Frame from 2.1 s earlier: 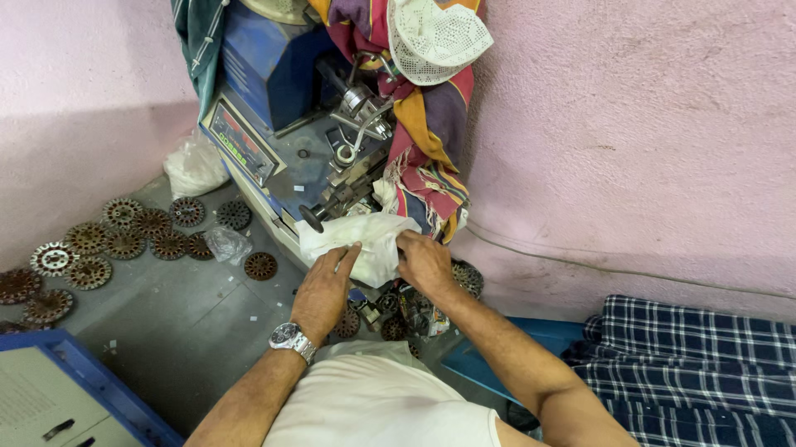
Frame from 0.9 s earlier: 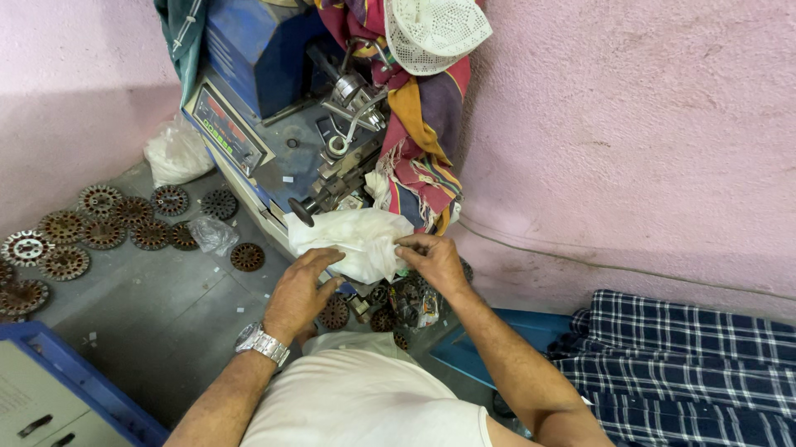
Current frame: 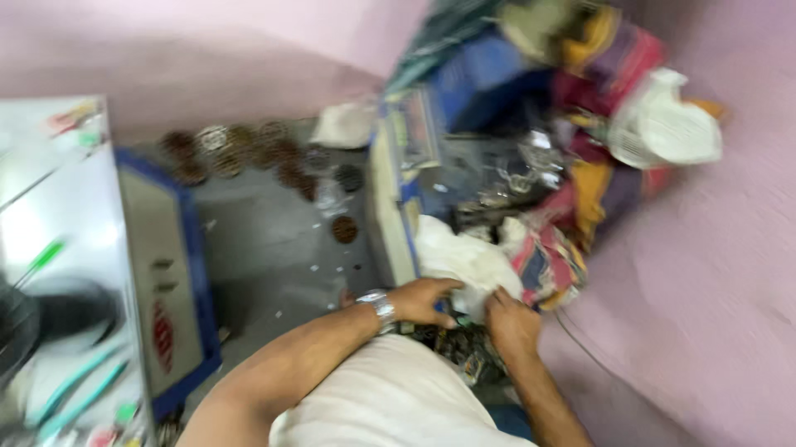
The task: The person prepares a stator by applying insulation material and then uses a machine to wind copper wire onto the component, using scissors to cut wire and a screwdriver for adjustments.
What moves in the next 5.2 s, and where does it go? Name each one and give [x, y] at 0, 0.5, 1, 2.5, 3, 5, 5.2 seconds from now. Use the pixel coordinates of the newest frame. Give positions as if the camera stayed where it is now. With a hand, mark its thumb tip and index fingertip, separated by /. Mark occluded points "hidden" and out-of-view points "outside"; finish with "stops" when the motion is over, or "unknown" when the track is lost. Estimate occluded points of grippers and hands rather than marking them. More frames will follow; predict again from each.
left hand: [454, 329]/[466, 285] [430, 361]/[445, 327] outside/[233, 440] outside outside unknown
right hand: [492, 312]/[492, 308] [494, 340]/[496, 332] [473, 368]/[473, 352] outside outside outside outside

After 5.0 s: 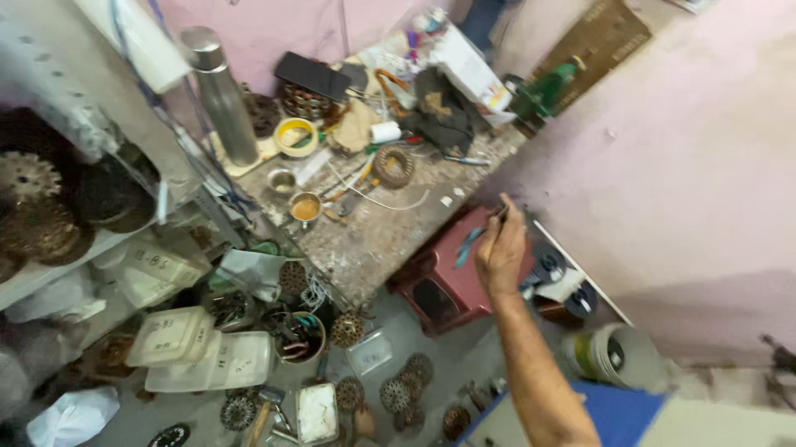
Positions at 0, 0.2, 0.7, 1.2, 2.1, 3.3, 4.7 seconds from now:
blue-handled scissors: [479, 236] [440, 441] outside outside outside outside outside
right hand: [488, 221]/[494, 201] [452, 354]/[441, 339] outside outside outside outside outside

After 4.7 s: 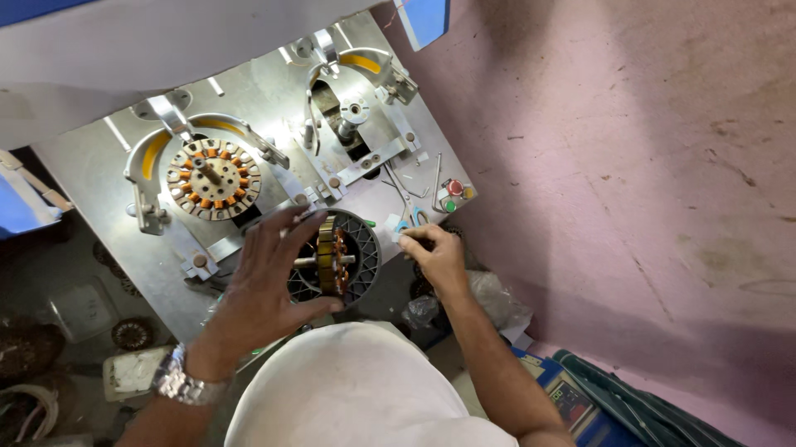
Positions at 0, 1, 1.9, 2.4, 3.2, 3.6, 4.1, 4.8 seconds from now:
green-handled screwdriver: hidden [372, 216] [429, 302] [384, 308] [401, 286] [397, 308] [398, 290] [375, 274]
left hand: [341, 310]/[322, 221] [321, 314]/[310, 222] [324, 290]/[336, 229] [327, 286]/[339, 232] [326, 288]/[338, 233] [326, 288]/[339, 235] [329, 294]/[318, 246] [341, 312]/[329, 273]
right hand: [400, 241]/[401, 238] [381, 219]/[385, 214] [413, 301]/[409, 290] [361, 287]/[381, 276] [371, 277]/[395, 262] [363, 284]/[384, 280] [365, 276]/[383, 265] [352, 261]/[367, 246]

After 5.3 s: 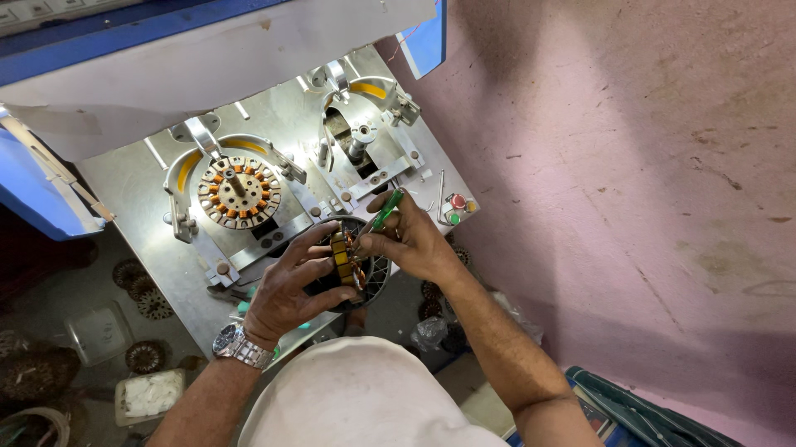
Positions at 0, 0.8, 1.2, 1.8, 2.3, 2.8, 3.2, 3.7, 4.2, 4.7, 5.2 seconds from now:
green-handled screwdriver: [383, 215] [426, 200] [394, 211] [388, 213] stops
small white insulation paper piece: [399, 237] [399, 237] [399, 237] [406, 253] [374, 293] [355, 310] [349, 314] [350, 313] [358, 312] [355, 308] [357, 288]
left hand: [353, 299]/[338, 268] [352, 298]/[329, 257] [357, 303]/[329, 227] [339, 288]/[308, 235] [362, 314]/[355, 291] [351, 324]/[356, 312] [347, 326]/[350, 312] [354, 327]/[353, 311] [356, 325]/[357, 310] [354, 320]/[355, 308] [350, 308]/[347, 282]
right hand: [362, 239]/[371, 207] [402, 222]/[410, 207] [394, 232]/[398, 213] [384, 278]/[381, 273] [393, 299]/[381, 286] [367, 320]/[369, 308] [365, 326]/[364, 308] [365, 319]/[359, 301] [370, 320]/[370, 307] [369, 320]/[369, 305] [373, 297]/[366, 281]

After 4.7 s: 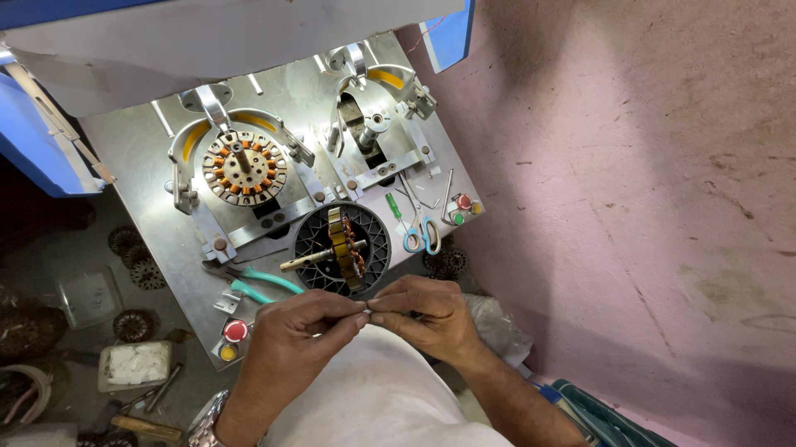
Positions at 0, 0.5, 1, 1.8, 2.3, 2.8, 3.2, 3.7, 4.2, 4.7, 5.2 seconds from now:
copper-wound stator with shaft and yellow rim: [343, 248] [343, 248] [349, 262] [350, 263] [352, 264] [352, 262] [350, 262] [346, 256] [347, 260] [344, 262] [340, 261]
small white insulation paper piece: [367, 312] [370, 289] [362, 273] [360, 267] [359, 261] [357, 259] [357, 259] [355, 259] [357, 265] hidden hidden
left hand: [359, 321]/[361, 308] [357, 308]/[356, 282] [336, 274]/[343, 232] [340, 274]/[346, 233] [341, 275]/[347, 234] [342, 276]/[348, 235] [340, 275]/[345, 233] [335, 273]/[332, 258] stops
right hand: [374, 321]/[376, 306] [379, 297]/[373, 280] [369, 268]/[361, 251] [371, 268]/[363, 252] [366, 266]/[360, 250] [369, 273]/[360, 256] [363, 270]/[356, 256] [364, 268]/[359, 254] [364, 268]/[361, 261] [360, 273]/[360, 263] [358, 271]/[356, 262]

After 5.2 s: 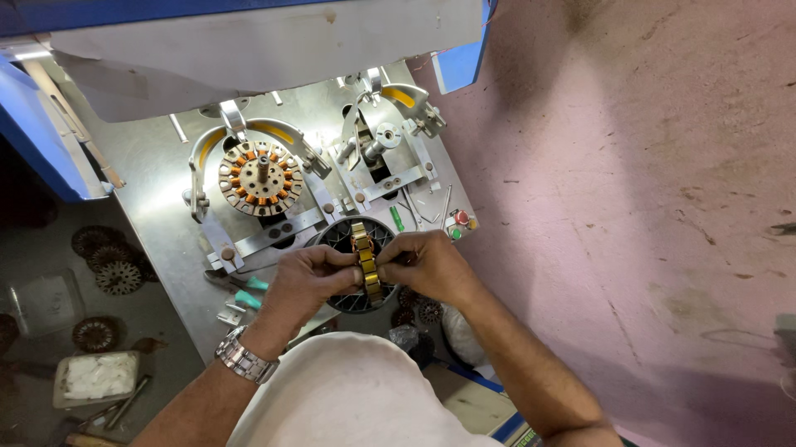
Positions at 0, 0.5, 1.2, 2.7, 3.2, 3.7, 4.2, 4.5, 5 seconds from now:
green-handled screwdriver: [397, 220] [397, 220] [397, 220] [401, 215] [462, 259] [433, 300] [431, 269] [440, 280] [433, 290]
copper-wound stator with shaft and yellow rim: [366, 262] [366, 262] [362, 261] [380, 257] [386, 264] stops
left hand: [356, 273]/[358, 264] [358, 271]/[355, 263] [354, 299]/[339, 225] [391, 303]/[375, 230] [378, 287]/[379, 239] stops
right hand: [383, 273]/[382, 264] [381, 263]/[382, 246] [416, 275]/[417, 270] [407, 236]/[409, 225] [432, 264]/[433, 254] [406, 288]/[416, 279] [402, 276]/[410, 266] [407, 281]/[421, 275] [404, 281]/[412, 279]

